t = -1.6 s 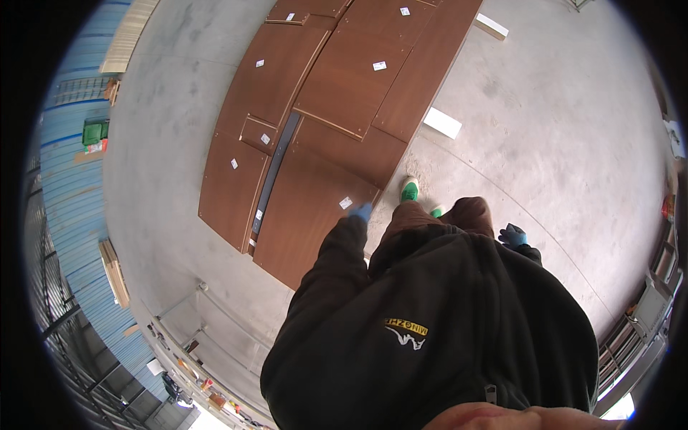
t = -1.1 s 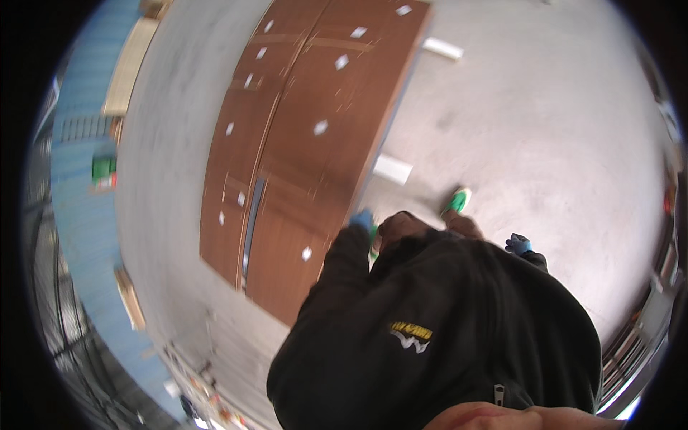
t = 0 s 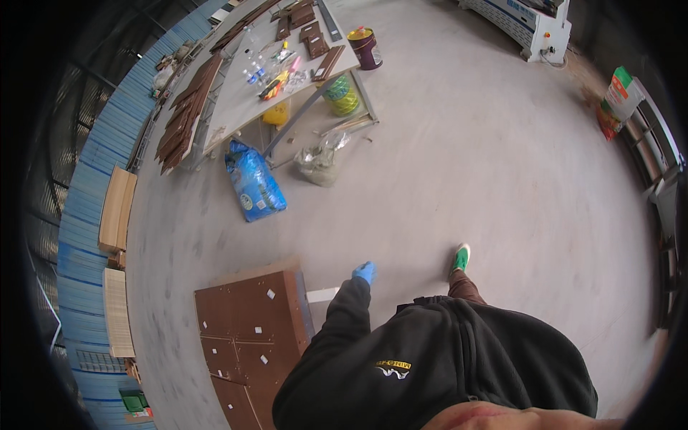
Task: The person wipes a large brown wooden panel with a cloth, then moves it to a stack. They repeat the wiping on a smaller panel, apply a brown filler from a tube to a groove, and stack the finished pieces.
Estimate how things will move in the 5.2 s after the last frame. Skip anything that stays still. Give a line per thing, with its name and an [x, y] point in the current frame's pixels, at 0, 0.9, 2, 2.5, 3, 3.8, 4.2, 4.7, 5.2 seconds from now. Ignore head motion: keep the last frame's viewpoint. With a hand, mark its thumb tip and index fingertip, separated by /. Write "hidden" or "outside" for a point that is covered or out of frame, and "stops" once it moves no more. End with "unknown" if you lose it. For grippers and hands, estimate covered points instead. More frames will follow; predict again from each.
left hand: [371, 264]/[374, 267] [408, 126]/[409, 130] [395, 43]/[398, 44] [384, 23]/[387, 25] [364, 21]/[366, 22] outside/[321, 1] [307, 2]/[308, 6] stops
right hand: [504, 311]/[503, 315] [509, 131]/[508, 137] [457, 35]/[459, 39] [451, 26]/[453, 28] [396, 0]/[396, 2] outside outside outside/[301, 3] [303, 2]/[303, 5]

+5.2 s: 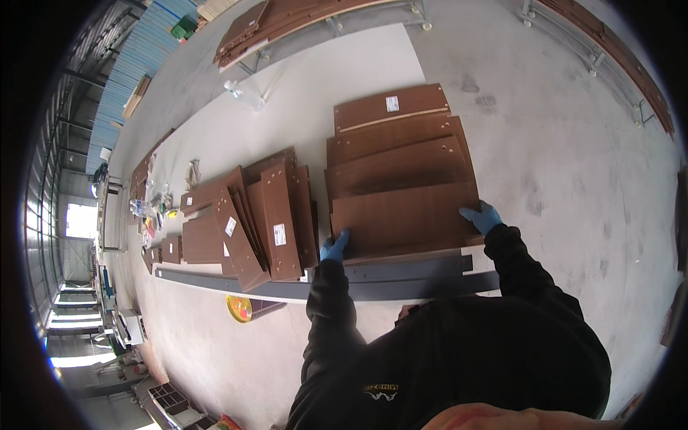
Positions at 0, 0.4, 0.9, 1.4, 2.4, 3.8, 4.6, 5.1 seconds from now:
left hand: [346, 231]/[340, 234] [345, 230]/[342, 231] [341, 228]/[335, 232] [440, 201]/[409, 197] [495, 39]/[478, 23] [338, 32]/[335, 44] [271, 69]/[274, 70] [251, 36]/[247, 43]
right hand: [461, 209]/[469, 203] [461, 209]/[466, 203] [467, 210]/[467, 202] [556, 265]/[554, 266] [573, 153]/[573, 162] [365, 4]/[366, 6] [277, 19]/[281, 20] [268, 22]/[276, 21]

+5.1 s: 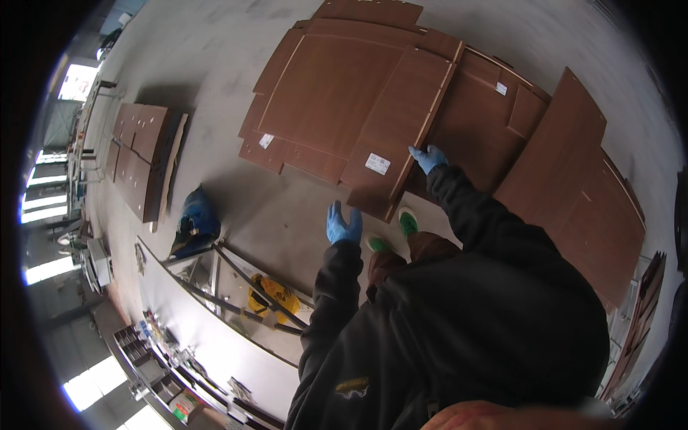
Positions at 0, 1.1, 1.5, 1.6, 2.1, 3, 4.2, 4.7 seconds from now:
long narrow brown grooved panel: [371, 204] [371, 204] [371, 204] [371, 204] [412, 123] [412, 124] [202, 252] [188, 250]
shorter brown grooved panel with label: [403, 118] [406, 115] [411, 118] [408, 117] [356, 101] [340, 101] hidden hidden
left hand: [355, 210]/[337, 204] [368, 162]/[370, 167] [373, 158]/[373, 162] [366, 155]/[368, 160] [312, 143]/[316, 156] [359, 172]/[357, 171] [223, 291]/[234, 287] [214, 325]/[220, 320]
right hand: [410, 147]/[425, 145] [426, 148]/[433, 155] [430, 146]/[430, 156] [433, 147]/[431, 156] [416, 153]/[430, 160] [428, 147]/[429, 152] [198, 202]/[208, 195] [167, 224]/[178, 215]

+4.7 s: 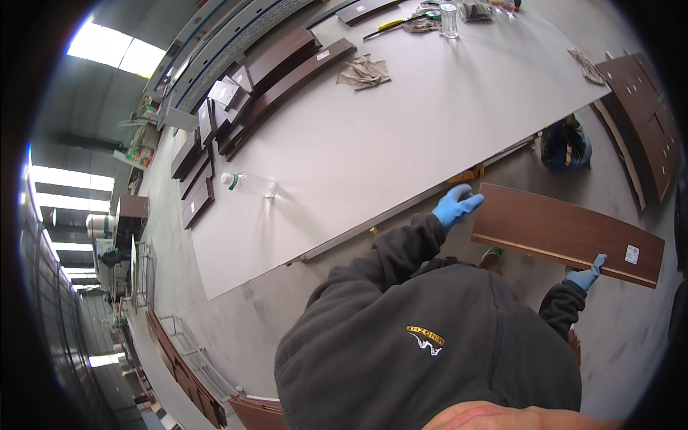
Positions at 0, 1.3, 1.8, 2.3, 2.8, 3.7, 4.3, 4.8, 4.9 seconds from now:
long narrow brown grooved panel: [570, 232] [538, 50] [543, 58] [545, 68] [542, 93] [539, 90] [544, 85] stops
beige wiping cloth: [587, 68] [587, 68] [594, 78] [551, 42] [559, 41] [571, 47] [512, 74] [503, 76] [509, 74]
left hand: [482, 199]/[479, 193] [496, 60]/[492, 63] [511, 66]/[505, 70] [504, 88]/[499, 92] [499, 119]/[496, 121] [496, 117]/[495, 119] [470, 105]/[491, 107] [467, 105]/[491, 98] [471, 105]/[491, 106]
right hand: [605, 254]/[598, 252] [576, 78]/[584, 72] [584, 75]/[586, 71] [556, 63]/[549, 53] [557, 47]/[555, 42] [572, 52]/[573, 48] [518, 96]/[510, 91] [505, 95]/[500, 89] [509, 87]/[507, 84]

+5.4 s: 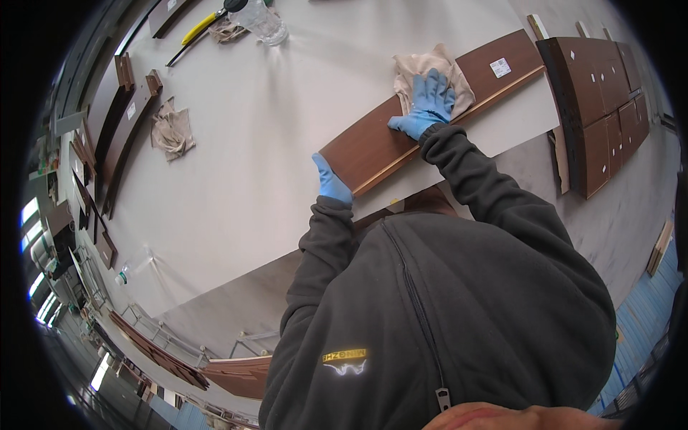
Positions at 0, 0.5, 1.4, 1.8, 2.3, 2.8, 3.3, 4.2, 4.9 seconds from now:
long narrow brown grooved panel: [430, 111] [430, 111] [438, 107] [430, 116] [431, 110] [435, 100] [439, 99] [429, 82] [434, 113]
beige wiping cloth: [432, 82] [426, 83] [329, 152] [461, 78] [433, 100] [337, 146] [352, 139] [536, 63] [453, 99]
left hand: [313, 156]/[343, 146] [317, 156]/[342, 150] [300, 166]/[331, 144] [301, 166]/[341, 152] [296, 166]/[341, 147] [299, 171]/[320, 155] [301, 163]/[330, 151] [343, 137]/[335, 111] [327, 181]/[315, 158]
right hand: [391, 120]/[416, 75] [388, 118]/[409, 78] [333, 176]/[321, 163] [445, 104]/[441, 93] [445, 123]/[442, 111] [346, 176]/[336, 162] [362, 159]/[354, 151] [546, 70]/[541, 69] [461, 128]/[462, 108]

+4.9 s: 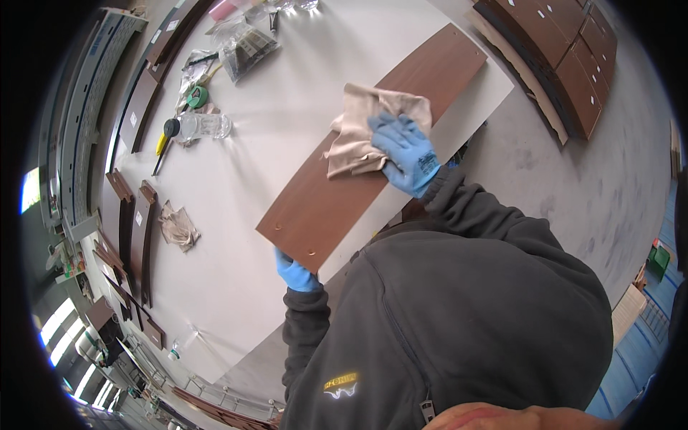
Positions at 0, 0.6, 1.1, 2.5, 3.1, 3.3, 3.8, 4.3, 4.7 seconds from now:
long narrow brown grooved panel: [371, 145] [389, 132] [388, 146] [400, 135] [385, 147] [384, 151] [379, 161] [377, 163] [386, 156]
beige wiping cloth: [374, 129] [356, 160] [427, 66] [319, 222] [306, 214] [305, 231] [410, 132] [385, 118] [312, 234]
left hand: [299, 242]/[285, 225] [299, 230]/[312, 218] [315, 227]/[326, 219] [328, 236]/[323, 217] [293, 232]/[325, 206] [294, 230]/[329, 208] stops
right hand: [394, 151]/[384, 134] [369, 173]/[355, 153] [408, 79]/[409, 58] [327, 229]/[309, 221] [318, 232]/[302, 222] [318, 251]/[302, 243] [394, 157]/[391, 141] [374, 143]/[369, 130] [324, 255]/[309, 246]

